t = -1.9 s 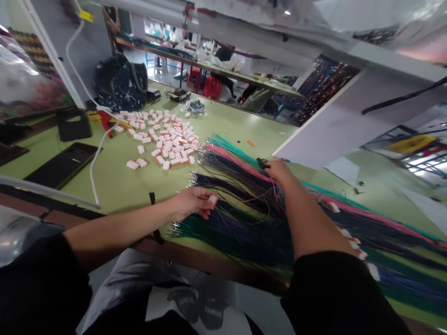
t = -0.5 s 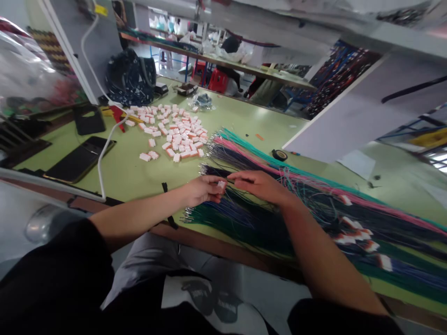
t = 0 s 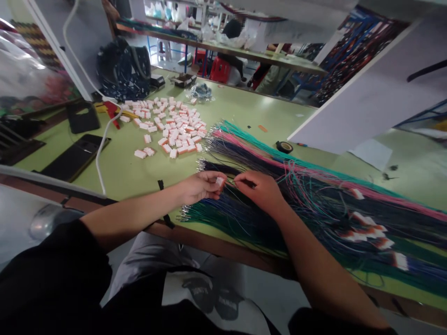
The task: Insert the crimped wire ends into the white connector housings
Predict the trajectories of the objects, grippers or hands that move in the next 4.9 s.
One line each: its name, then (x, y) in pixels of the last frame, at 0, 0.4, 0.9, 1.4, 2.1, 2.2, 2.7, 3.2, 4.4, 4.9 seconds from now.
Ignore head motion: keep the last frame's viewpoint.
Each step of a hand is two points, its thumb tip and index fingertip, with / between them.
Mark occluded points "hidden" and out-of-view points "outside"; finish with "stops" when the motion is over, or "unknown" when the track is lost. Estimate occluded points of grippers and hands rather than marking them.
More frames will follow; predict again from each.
white connector housing with wires: (220, 181) (220, 181) (221, 181) (222, 184) (225, 177) (226, 177) (253, 147) (273, 145) (284, 161) (270, 155)
left hand: (221, 187)/(226, 178) (222, 187)/(226, 178) (223, 187)/(227, 180) (225, 187)/(228, 182) (228, 180)/(234, 174) (229, 179)/(235, 175) (249, 152)/(257, 143) (274, 166)/(271, 176) (270, 176)/(270, 176) (261, 171)/(261, 171)
right hand: (236, 180)/(233, 184) (233, 183)/(231, 188) (231, 182)/(228, 188) (230, 183)/(228, 187) (218, 190)/(226, 171) (220, 189)/(226, 178) (248, 172)/(247, 184) (269, 171)/(264, 168) (306, 148)/(302, 149) (279, 148)/(277, 152)

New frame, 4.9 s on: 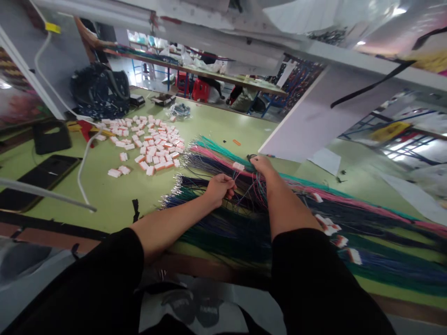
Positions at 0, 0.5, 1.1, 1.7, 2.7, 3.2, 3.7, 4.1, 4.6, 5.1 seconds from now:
white connector housing with wires: (238, 167) (233, 165) (242, 165) (249, 164) (269, 176) (253, 180) (256, 177) (241, 165) (233, 165) (262, 183)
black tape roll: (252, 159) (249, 168) (243, 182) (242, 182) (245, 181) hidden hidden hidden hidden (277, 187)
left hand: (233, 182)/(232, 182) (230, 179)/(228, 177) (234, 186)/(234, 180) (239, 177)/(236, 179) (254, 190)/(251, 182) (243, 185)/(247, 182) (240, 184)/(246, 182) (237, 178)/(233, 185) (233, 177)/(233, 184) (250, 193)/(249, 190)

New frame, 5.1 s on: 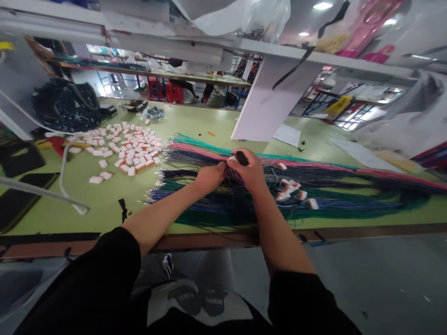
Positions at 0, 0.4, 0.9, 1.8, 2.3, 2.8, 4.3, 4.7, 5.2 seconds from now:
white connector housing with wires: (232, 160) (284, 168) (285, 167) hidden hidden hidden hidden hidden hidden
white connector housing: (96, 180) (96, 180) (96, 180) (113, 183) (123, 185) (126, 200) (146, 217) (150, 223) (147, 235)
black tape roll: (241, 158) (295, 169) (305, 173) (226, 146) (222, 151) stops
green crimped wire: hidden hidden hidden hidden hidden (177, 211) (164, 221) (164, 224) hidden
left hand: (225, 171)/(224, 170) (234, 172)/(237, 170) (260, 205)/(260, 192) unknown
right hand: (229, 159)/(231, 152) (278, 167)/(281, 165) (293, 170)/(300, 166) (222, 142)/(225, 137) (179, 211)/(177, 212) (176, 210)/(174, 214) (164, 219)/(166, 228) (163, 226)/(163, 234) (192, 202)/(191, 204)

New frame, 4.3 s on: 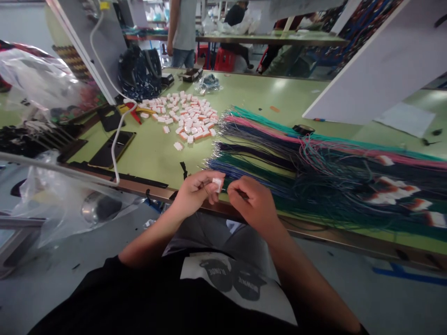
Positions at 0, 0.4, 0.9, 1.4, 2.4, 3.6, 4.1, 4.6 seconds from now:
white connector housing: (218, 183) (219, 190) (218, 199) (220, 188) (216, 184) (220, 189) (219, 189) (218, 184)
blue crimped wire: hidden hidden (248, 182) (248, 172) (230, 190) (227, 194) hidden hidden
dark green crimped wire: hidden hidden hidden hidden hidden hidden (261, 166) (239, 173)
left hand: (222, 183)/(224, 178) (224, 187)/(223, 184) (218, 196)/(224, 194) (223, 186)/(225, 183) (219, 182)/(221, 178) (225, 186)/(223, 183) (221, 186)/(223, 184) (222, 182)/(222, 178)
right hand: (231, 190)/(230, 198) (225, 196)/(223, 204) (249, 182)/(248, 184) (249, 177)/(245, 173) (235, 188)/(232, 194) (227, 194)/(225, 200) (261, 168)/(258, 170) (241, 174)/(237, 174)

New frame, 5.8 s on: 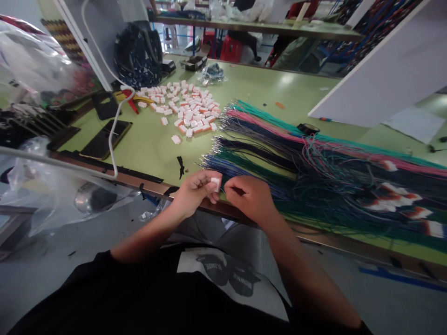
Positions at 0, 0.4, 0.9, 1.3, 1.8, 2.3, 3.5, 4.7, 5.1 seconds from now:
white connector housing: (216, 183) (220, 183) (230, 166) (221, 172) (229, 158) (233, 158) (236, 158) (238, 165) (235, 160)
blue crimped wire: hidden hidden (244, 187) (232, 192) (245, 177) (247, 178) stops
black crimped wire: hidden hidden (273, 153) (264, 152) (320, 133) (247, 157) (242, 159) hidden hidden
gray crimped wire: hidden hidden hidden hidden hidden hidden hidden (281, 128) (245, 153)
left hand: (221, 182)/(220, 178) (226, 180)/(226, 178) (236, 163)/(241, 162) (228, 172)/(230, 171) (236, 158)/(238, 157) (236, 158)/(240, 153) (242, 161)/(240, 156) (243, 164)/(244, 162) (239, 160)/(240, 155)
right hand: (228, 188)/(227, 196) (227, 188)/(221, 190) (269, 155)/(262, 159) (266, 152)/(263, 152) (311, 133)/(309, 139) (249, 158)/(245, 163) (243, 160)/(244, 169) (283, 131)/(281, 131) (251, 153)/(244, 156)

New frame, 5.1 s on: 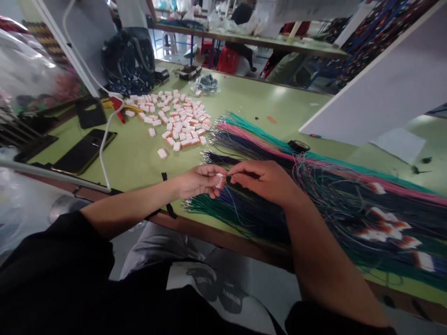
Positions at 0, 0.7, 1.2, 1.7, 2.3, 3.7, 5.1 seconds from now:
white connector housing: (220, 181) (219, 179) (219, 179) (219, 184) (223, 194) (217, 173) (219, 171)
blue crimped wire: (233, 202) (233, 200) (233, 201) (233, 205) (233, 215) (232, 196) (231, 194)
dark purple crimped wire: hidden hidden hidden hidden (275, 154) (232, 168) (229, 169)
left hand: (223, 181)/(226, 175) (222, 180)/(225, 174) (226, 179)/(223, 176) (227, 182)/(225, 183) (228, 193)/(229, 193) (222, 174)/(222, 167) (224, 172)/(223, 166)
right hand: (235, 175)/(229, 177) (235, 179)/(235, 185) (232, 180)/(234, 186) (229, 179)/(230, 186) (277, 156)/(269, 153) (234, 170)/(231, 168) (232, 169)/(231, 175)

